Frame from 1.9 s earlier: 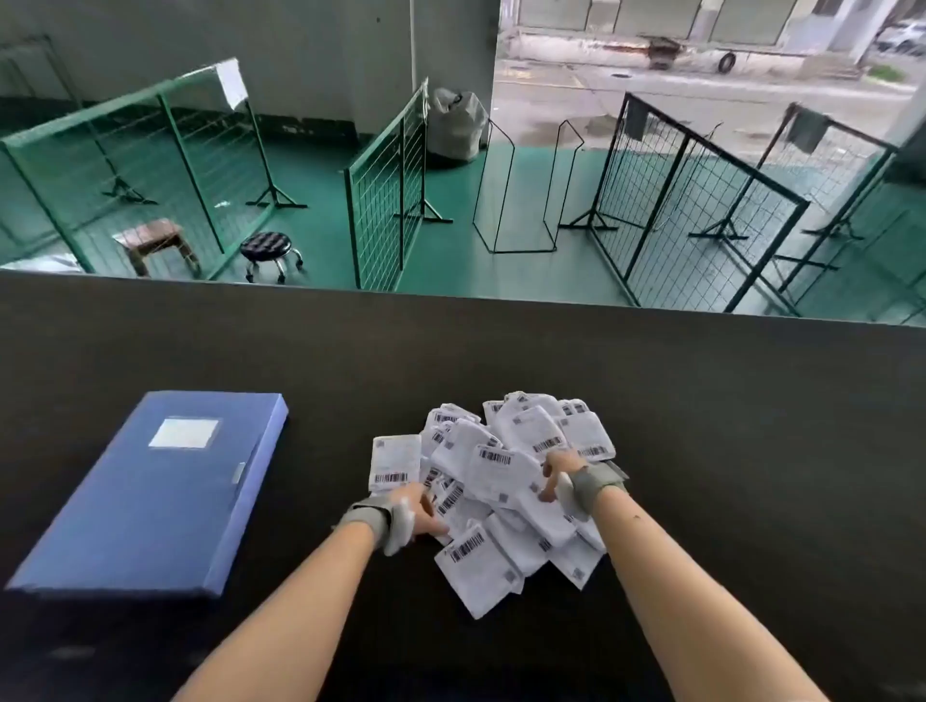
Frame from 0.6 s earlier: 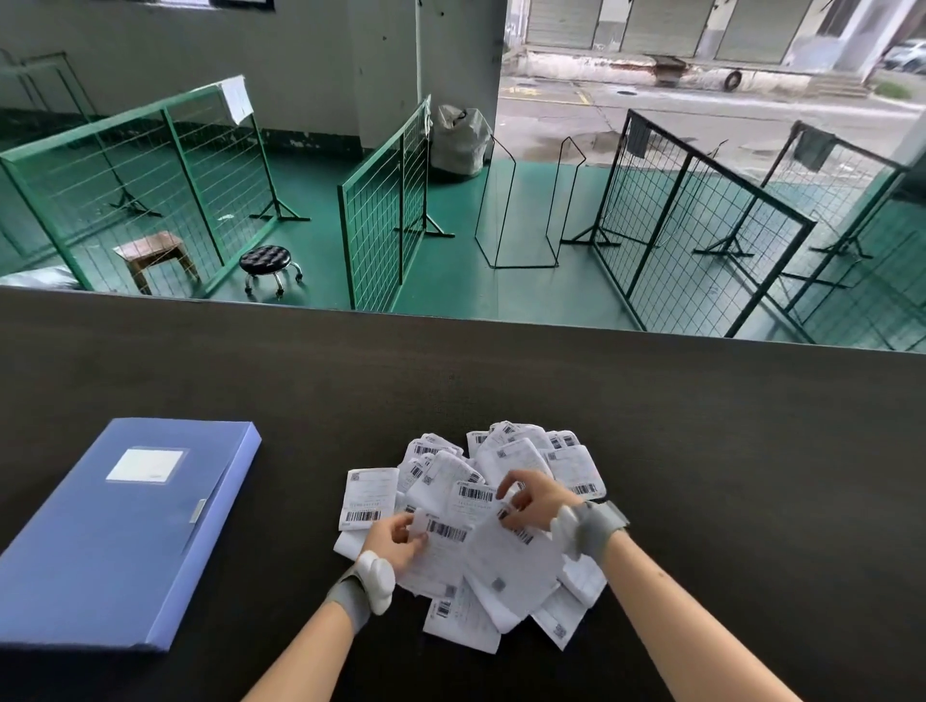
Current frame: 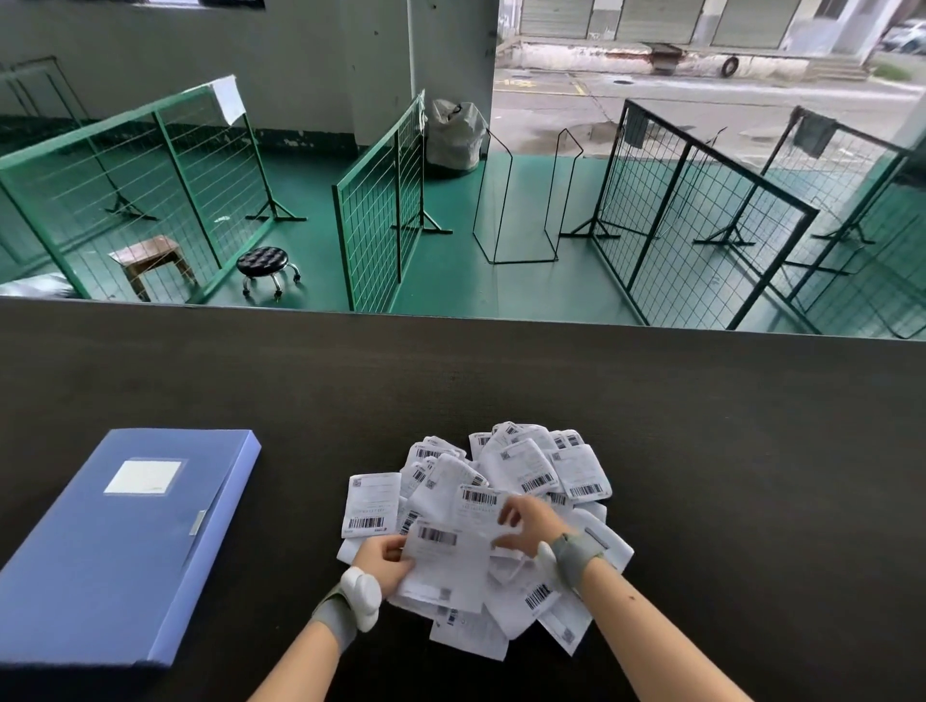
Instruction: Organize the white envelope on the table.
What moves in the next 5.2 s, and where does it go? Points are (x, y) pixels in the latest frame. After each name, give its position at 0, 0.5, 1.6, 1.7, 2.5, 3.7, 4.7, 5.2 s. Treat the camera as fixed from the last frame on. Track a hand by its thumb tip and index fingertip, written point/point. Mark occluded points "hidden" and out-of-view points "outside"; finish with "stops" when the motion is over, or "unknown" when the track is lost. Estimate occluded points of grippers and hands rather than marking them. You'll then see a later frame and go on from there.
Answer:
stack of white envelopes: (443, 566) (431, 561) (431, 515) (437, 509) (414, 519) (417, 516) (447, 518) (417, 521)
white barcode envelope: (480, 512) (480, 512) (469, 474) (443, 493) hidden hidden hidden hidden
white barcode envelope: hidden hidden hidden hidden hidden (535, 513) (448, 514) hidden
left hand: (415, 566)/(419, 546) (395, 566)/(403, 549) (404, 514)/(409, 502) (407, 507)/(412, 501) (386, 531)/(391, 513) (389, 530)/(395, 514) (429, 524)/(433, 506) (386, 534)/(388, 515)
right hand: (493, 546)/(501, 523) (546, 567)/(550, 531) (501, 486)/(498, 501) (478, 501)/(475, 518) (534, 505)/(540, 493) (538, 527)/(579, 509) (458, 467)/(455, 464) (521, 519)/(524, 508)

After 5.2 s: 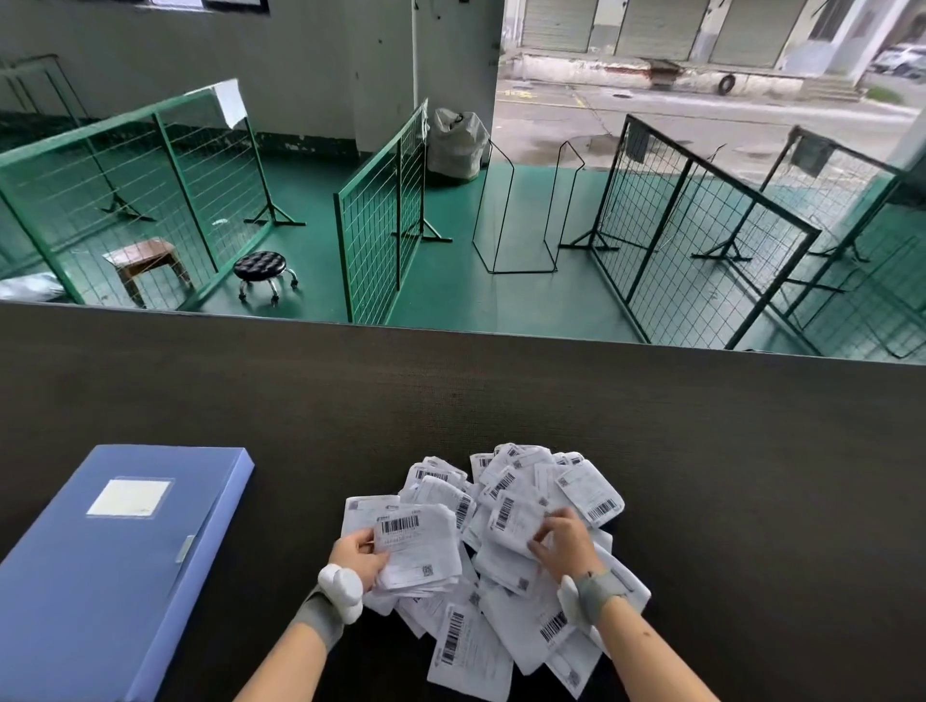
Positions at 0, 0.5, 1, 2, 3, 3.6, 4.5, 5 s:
stack of white envelopes: (417, 547) (417, 542) (440, 532) (432, 533) (418, 538) (439, 539) (462, 533) (480, 532)
white barcode envelope: (518, 524) (518, 530) (440, 526) hidden hidden hidden hidden hidden
white barcode envelope: hidden hidden (512, 495) (487, 500) hidden hidden hidden hidden
white barcode envelope: hidden hidden hidden hidden (509, 550) (440, 535) hidden hidden
white barcode envelope: hidden hidden hidden (600, 499) (600, 499) (600, 499) (601, 509) (609, 480)
left hand: (384, 561)/(386, 541) (385, 556)/(383, 536) (417, 546)/(419, 523) (409, 546)/(405, 524) (388, 558)/(380, 532) (412, 555)/(413, 526) (430, 552)/(424, 523) (451, 548)/(441, 520)
right hand: (525, 547)/(528, 536) (546, 513)/(544, 515) (459, 524)/(467, 527) (504, 506)/(509, 508) (535, 535)/(535, 528) (469, 504)/(470, 501) (593, 538)/(644, 530) (610, 497)/(605, 494)

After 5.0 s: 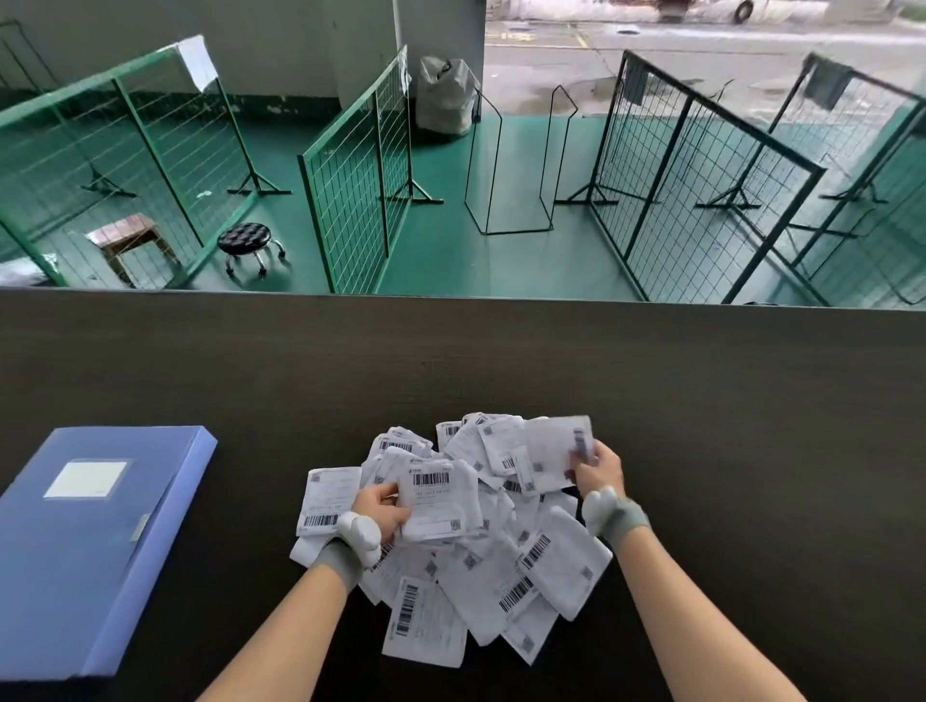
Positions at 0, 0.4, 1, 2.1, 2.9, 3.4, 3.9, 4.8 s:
stack of white envelopes: (438, 501) (478, 504) (462, 508) (469, 502) (444, 511) (432, 519) (476, 525) (430, 512)
white barcode envelope: (558, 446) (482, 498) hidden hidden hidden hidden hidden hidden
white barcode envelope: (564, 562) (564, 562) (563, 547) (471, 497) hidden hidden hidden hidden
white barcode envelope: (489, 591) (489, 591) (489, 591) (489, 591) (525, 553) (541, 511) (478, 512) hidden
white barcode envelope: hidden hidden (535, 625) (535, 625) (535, 625) (535, 625) (535, 625) (536, 589)
left hand: (407, 518)/(401, 490) (455, 510)/(460, 487) (434, 523)/(429, 500) (447, 515)/(444, 500) (417, 529)/(410, 516) (406, 528)/(402, 512) (452, 526)/(457, 500) (402, 536)/(402, 516)
right hand: (573, 461)/(567, 459) (483, 482)/(489, 481) (560, 543)/(577, 507) (472, 476)/(487, 472) (550, 547)/(560, 523) (561, 493)/(559, 487) (461, 498)/(447, 461) (554, 538)/(549, 521)

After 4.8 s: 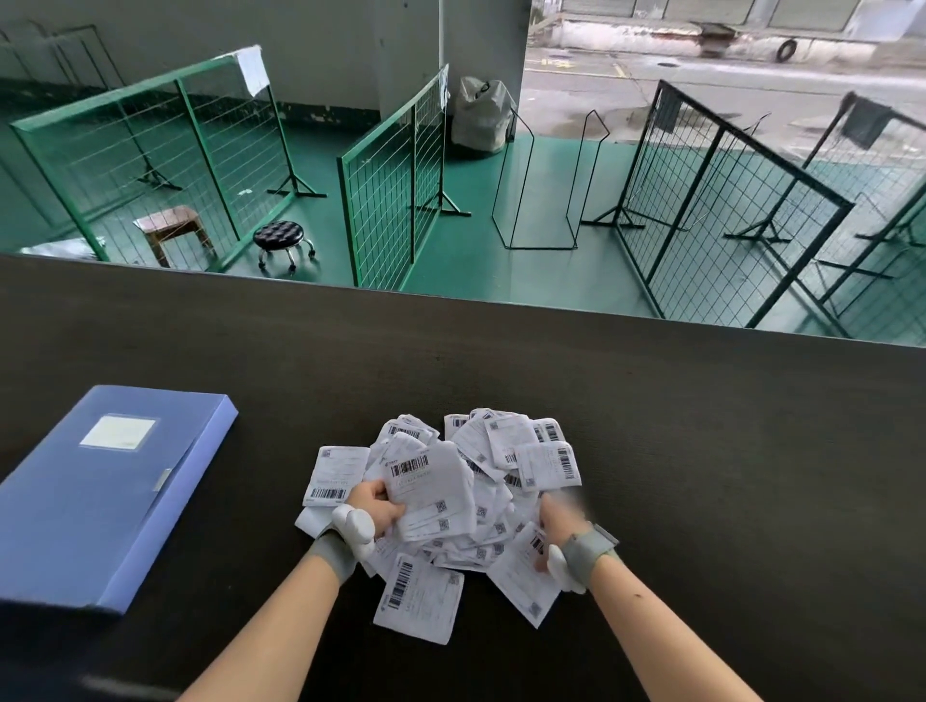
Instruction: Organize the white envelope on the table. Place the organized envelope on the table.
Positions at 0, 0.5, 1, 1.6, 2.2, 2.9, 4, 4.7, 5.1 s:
stack of white envelopes: (431, 494) (453, 500) (448, 473) (454, 488) (411, 494) (222, 560) (228, 552) stops
stack of white envelopes: (336, 476) (336, 476) (336, 476) (336, 476) (336, 476) (336, 476) (334, 471) (310, 467) (327, 454)
white barcode envelope: (527, 575) (503, 491) hidden hidden hidden hidden hidden hidden hidden
white barcode envelope: hidden hidden hidden hidden hidden (402, 466) (402, 466) (400, 465) (364, 466)
left hand: (403, 513)/(404, 496) (431, 518)/(433, 498) (422, 492)/(425, 470) (427, 508)/(440, 483) (384, 494)/(387, 481) (196, 531)/(205, 535) (304, 473)/(310, 427) (298, 458)/(305, 454) (315, 445)/(323, 441)
right hand: (549, 534)/(546, 518) (490, 472)/(491, 462) (460, 482)/(478, 443) (479, 510)/(473, 492) (430, 503)/(430, 489) (238, 565)/(260, 551) (341, 496)/(342, 490) (413, 483)/(427, 462) (385, 437)/(373, 430)

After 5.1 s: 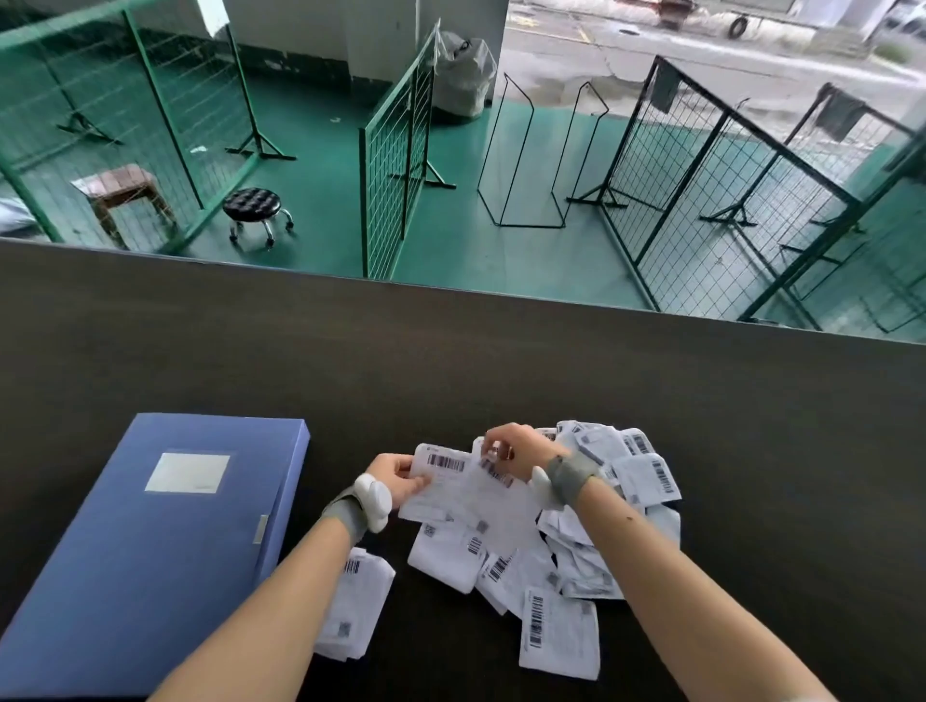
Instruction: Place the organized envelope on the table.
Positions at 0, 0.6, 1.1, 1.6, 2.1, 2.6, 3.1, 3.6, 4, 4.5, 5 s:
stack of white envelopes: (435, 483) (410, 502) (426, 498) (445, 496) (416, 492) (417, 491) (440, 486) (436, 497) (442, 490) (419, 497) (418, 500)
white barcode envelope: (447, 553) (454, 530) (483, 490) (469, 482) hidden hidden hidden hidden hidden hidden hidden
white barcode envelope: hidden hidden (519, 574) (519, 574) (521, 573) (517, 525) (445, 481) hidden hidden hidden hidden
white barcode envelope: hidden hidden hidden hidden hidden hidden (521, 559) (528, 551) (497, 464) hidden hidden
left hand: (432, 478)/(434, 471) (381, 501)/(397, 494) (409, 488)/(416, 475) (443, 476)/(448, 472) (393, 491)/(400, 480) (401, 487)/(404, 478) (418, 488)/(421, 470) (411, 503)/(416, 485) (422, 495)/(424, 479) (394, 502)/(399, 486) (394, 502)/(396, 490)
right hand: (502, 464)/(487, 457) (472, 532)/(485, 507) (489, 454)/(468, 462) (456, 463)/(445, 446) (506, 561)/(510, 522) (530, 478)/(529, 475) (471, 441)/(482, 443) (528, 538)/(531, 516) (514, 457)/(510, 457) (498, 488)/(531, 459) (533, 471)/(533, 475)

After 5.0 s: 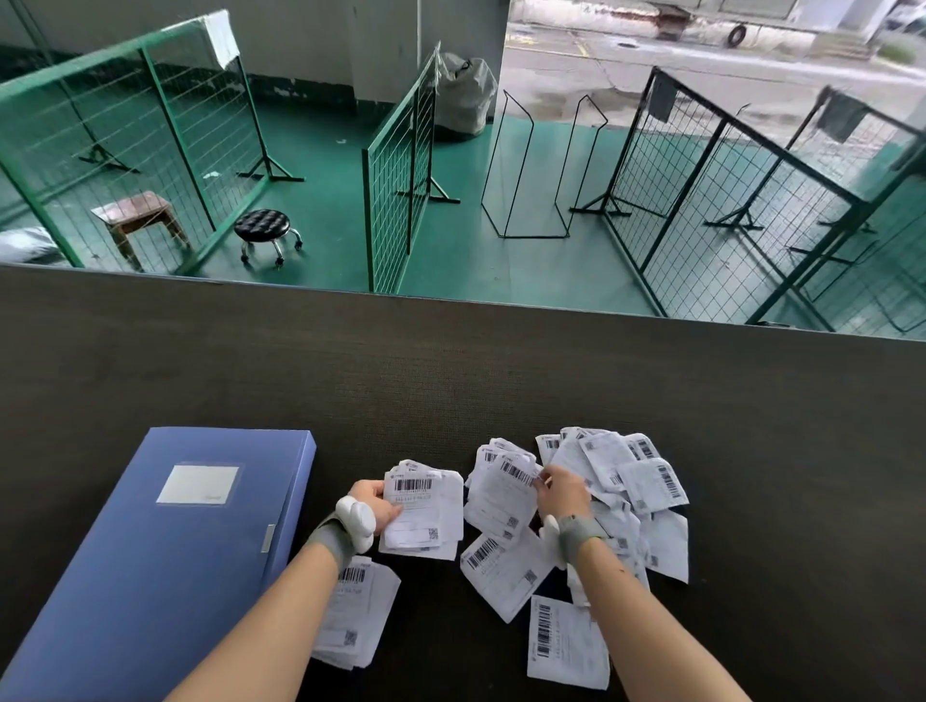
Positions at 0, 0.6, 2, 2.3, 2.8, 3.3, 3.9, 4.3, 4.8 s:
stack of white envelopes: (422, 510) (446, 496) (454, 501) (427, 502) (427, 499) (448, 492) (435, 496) (425, 492) (437, 488)
white barcode envelope: (503, 495) (456, 490) hidden hidden hidden hidden hidden hidden hidden
white barcode envelope: hidden hidden hidden (499, 479) (503, 478) (451, 478) hidden hidden hidden
white barcode envelope: hidden hidden hidden hidden hidden hidden (500, 482) (500, 444) (431, 482)
left hand: (398, 511)/(400, 500) (431, 495)/(431, 480) (437, 501)/(440, 486) (407, 513)/(407, 495) (407, 510)/(409, 493) (434, 494)/(434, 481) (413, 509)/(413, 487) (406, 503)/(398, 485) (415, 501)/(413, 480)
right hand: (537, 478)/(537, 482) (483, 457)/(478, 469) (471, 495)/(474, 492) (503, 491)/(543, 457) (529, 502)/(530, 490) (477, 480)/(476, 489) (503, 505)/(544, 472) (515, 453)/(512, 462) (476, 466)/(485, 467)

